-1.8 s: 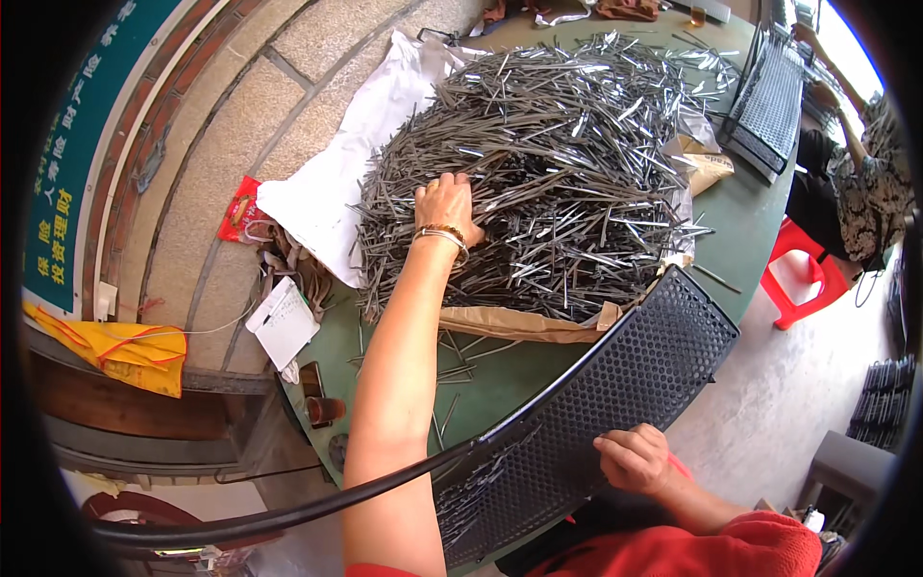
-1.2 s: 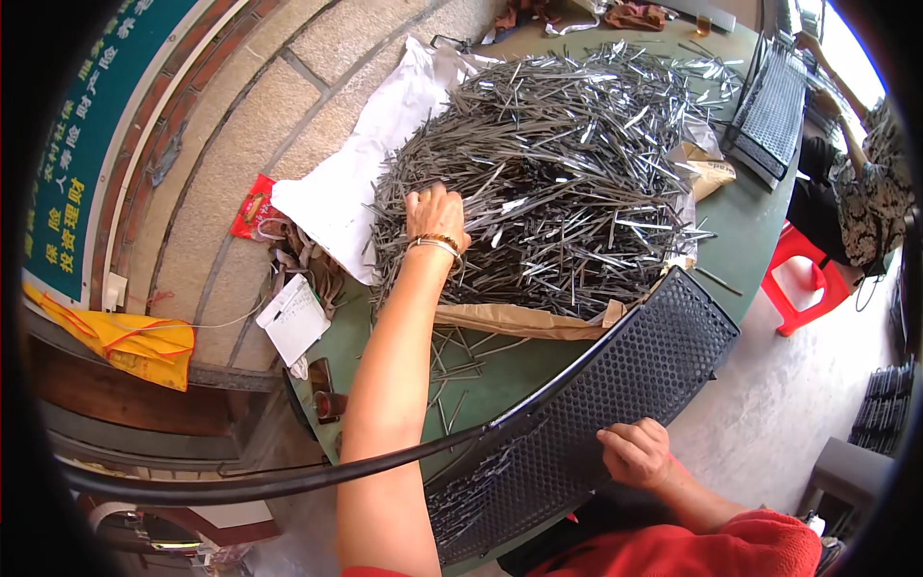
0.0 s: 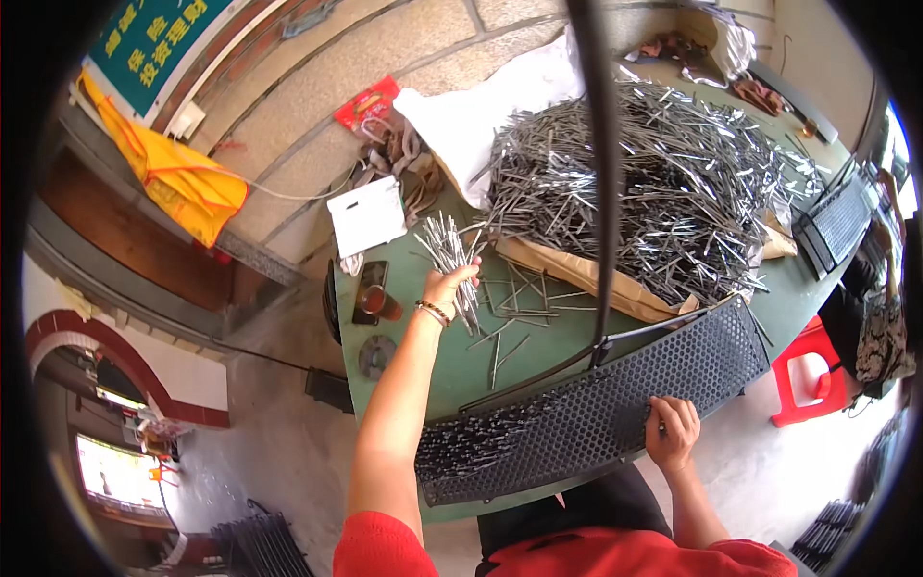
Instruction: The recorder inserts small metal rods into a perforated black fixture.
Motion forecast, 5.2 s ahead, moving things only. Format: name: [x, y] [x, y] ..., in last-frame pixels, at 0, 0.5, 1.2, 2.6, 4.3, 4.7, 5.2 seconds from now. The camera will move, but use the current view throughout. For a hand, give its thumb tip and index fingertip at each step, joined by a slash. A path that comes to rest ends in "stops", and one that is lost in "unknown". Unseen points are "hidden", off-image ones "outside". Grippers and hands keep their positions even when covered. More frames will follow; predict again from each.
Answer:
bundle of thin metal rods: [453, 268] [449, 295] [388, 296] [504, 541] [542, 511] [534, 515] [521, 525]
left hand: [473, 266]/[471, 264] [473, 304]/[469, 302] [399, 276]/[401, 275] [523, 537]/[525, 523] [565, 521]/[561, 496] [556, 526]/[550, 498] [541, 540]/[540, 505]
right hand: [659, 408]/[657, 400] [668, 409]/[664, 400] [623, 441]/[619, 430] [515, 504]/[507, 491] [517, 434]/[515, 420] [521, 437]/[514, 428] [526, 428]/[518, 417]

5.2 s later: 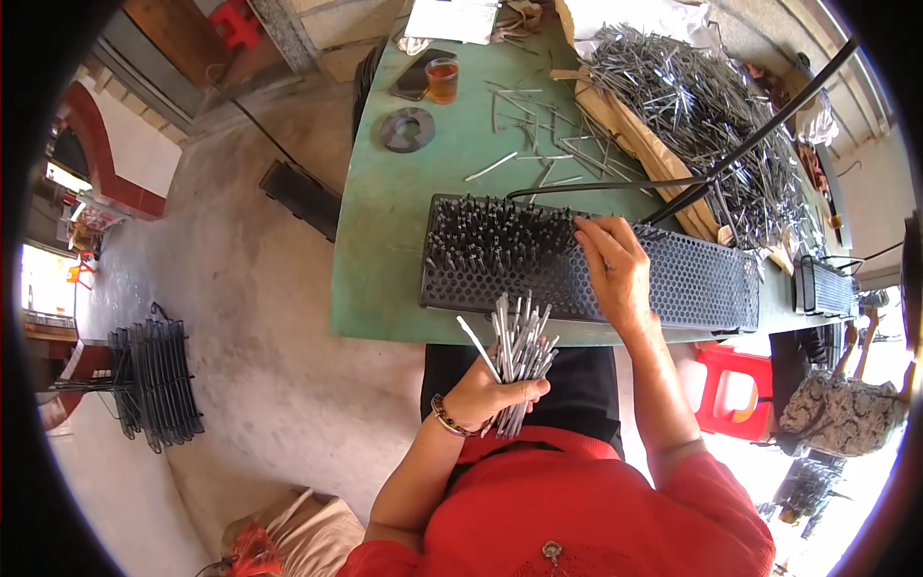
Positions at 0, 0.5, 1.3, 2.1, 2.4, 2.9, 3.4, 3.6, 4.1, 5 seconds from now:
bundle of thin metal rods: [518, 365] [513, 377] [459, 367] [375, 283] [355, 281] [397, 365] [474, 392] [475, 393] [469, 389] [471, 385]
left hand: [543, 388]/[544, 346] [532, 402]/[533, 362] [486, 385]/[484, 355] [393, 268]/[372, 254] [378, 270]/[374, 271] [446, 359]/[415, 323] [497, 395]/[496, 386] [497, 396]/[497, 387] [492, 388]/[494, 385] [497, 389]/[495, 377]
right hand: [584, 239]/[583, 222] [507, 335]/[506, 310] [445, 251]/[444, 218] [434, 277]/[427, 260] [402, 281]/[397, 256] [377, 380]/[371, 351] [451, 258]/[455, 244] [446, 251]/[451, 234] [445, 254]/[455, 236] [443, 274]/[434, 256]

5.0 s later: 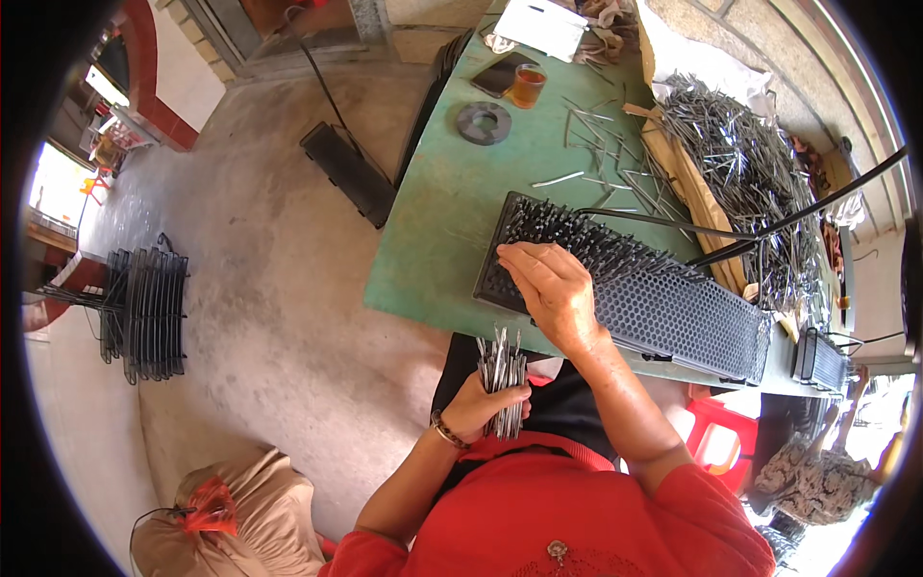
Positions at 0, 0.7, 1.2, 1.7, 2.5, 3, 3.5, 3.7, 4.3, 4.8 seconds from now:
bundle of thin metal rods: [502, 384] [491, 373] [490, 370] [493, 371] stops
left hand: [528, 392]/[526, 380] [514, 379]/[517, 361] [518, 374]/[515, 360] [516, 371]/[515, 359] [510, 369]/[509, 358] unknown
right hand: [511, 268]/[511, 248] [522, 273]/[517, 252] [513, 350]/[518, 345] [526, 346]/[526, 341] [560, 258]/[561, 247] [546, 267]/[547, 253] [537, 275]/[539, 254] [539, 278]/[538, 256] [538, 278]/[536, 257] [511, 349]/[509, 343]

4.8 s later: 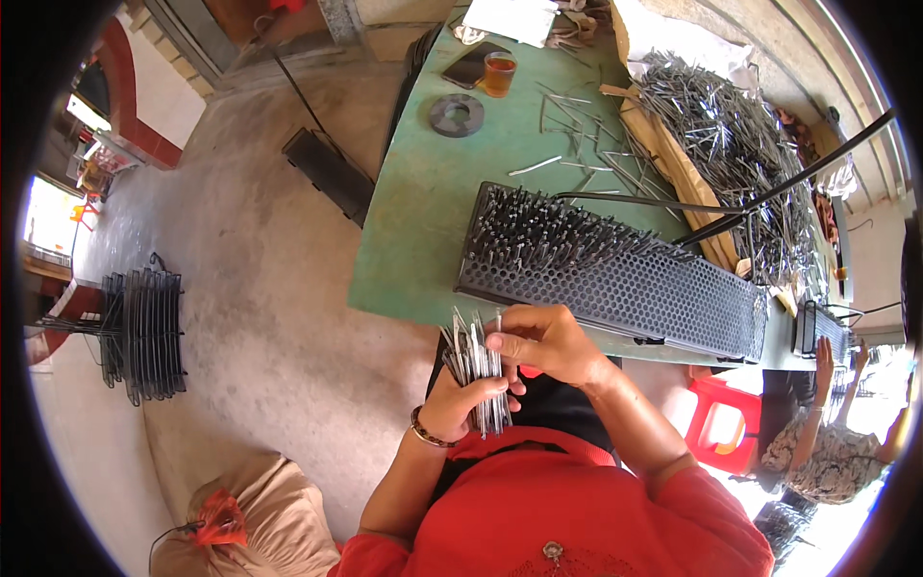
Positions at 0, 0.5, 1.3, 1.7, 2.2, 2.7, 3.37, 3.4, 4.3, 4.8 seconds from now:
bundle of thin metal rods: [477, 372] [494, 375] [500, 377] [505, 378] [507, 384] [498, 384] [471, 370] [471, 370] [402, 299] [410, 270]
left hand: [500, 382]/[509, 354] [515, 387]/[530, 358] [522, 390]/[534, 362] [526, 394]/[540, 365] [534, 391]/[541, 370] [521, 394]/[528, 369] [491, 364]/[494, 352] [492, 363]/[495, 352] [428, 288]/[424, 280] [424, 261]/[415, 260]
right hand: [491, 344]/[491, 337] [549, 293]/[545, 291] [543, 268]/[547, 251] [545, 271]/[548, 247] [512, 335]/[515, 311] [525, 251]/[520, 249] [493, 306]/[484, 303] [493, 308]/[485, 303] [509, 239]/[510, 221] [486, 261]/[487, 241]

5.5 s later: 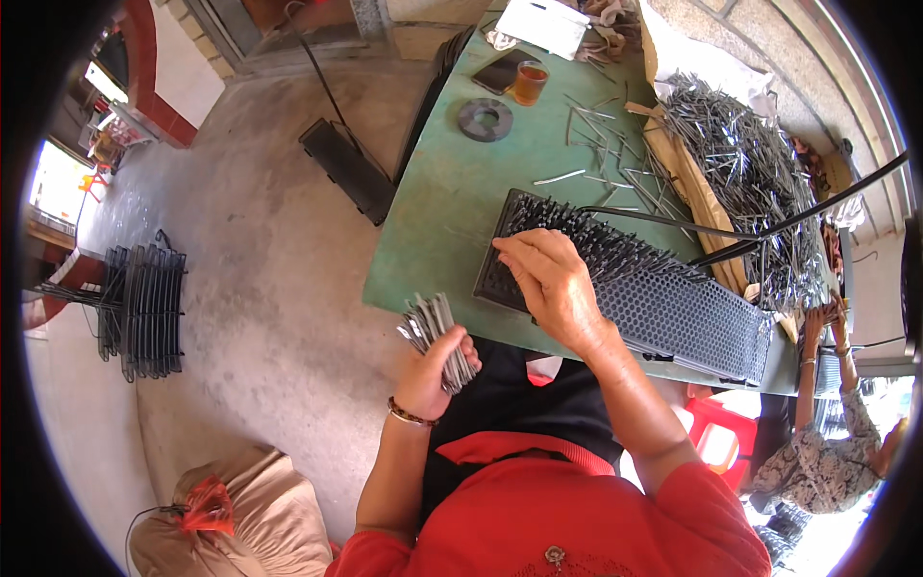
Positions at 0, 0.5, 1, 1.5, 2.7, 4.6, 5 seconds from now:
bundle of thin metal rods: [438, 342] [480, 362] [497, 363] [492, 360] [494, 366] [499, 368] [502, 368]
left hand: [457, 330]/[461, 333] [501, 364]/[503, 353] [522, 370]/[522, 348] [514, 358]/[516, 347] [522, 367]/[523, 358] stops
right hand: [509, 263]/[504, 243] [513, 271]/[514, 249] [521, 335]/[521, 329] [549, 263]/[560, 244] [544, 266]/[557, 252] [533, 274]/[535, 245] [536, 283]/[542, 259]

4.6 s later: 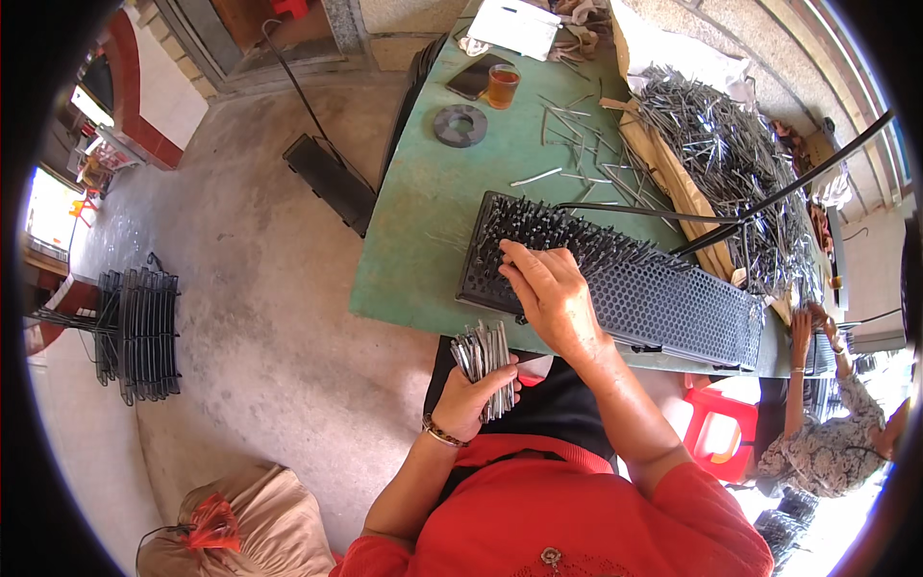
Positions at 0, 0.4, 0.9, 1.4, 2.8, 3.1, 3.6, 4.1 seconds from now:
bundle of thin metal rods: [486, 369] [489, 368] [489, 364] [480, 362] [485, 367] [483, 366] [480, 367] [465, 360]
thin metal rod: hidden hidden hidden hidden hidden hidden [513, 326] [485, 265]
left hand: [511, 371]/[512, 359] [513, 371]/[514, 360] [514, 363]/[516, 348] [503, 353]/[506, 352] [510, 362]/[512, 357] [509, 363]/[510, 358] [500, 361]/[501, 354] [487, 355]/[491, 346]
right hand: [511, 273]/[511, 244] [514, 281]/[518, 258] [524, 330]/[526, 326] [553, 269]/[560, 256] [521, 283]/[519, 256] [519, 285]/[514, 260] [507, 318]/[506, 316] [495, 256]/[502, 227]

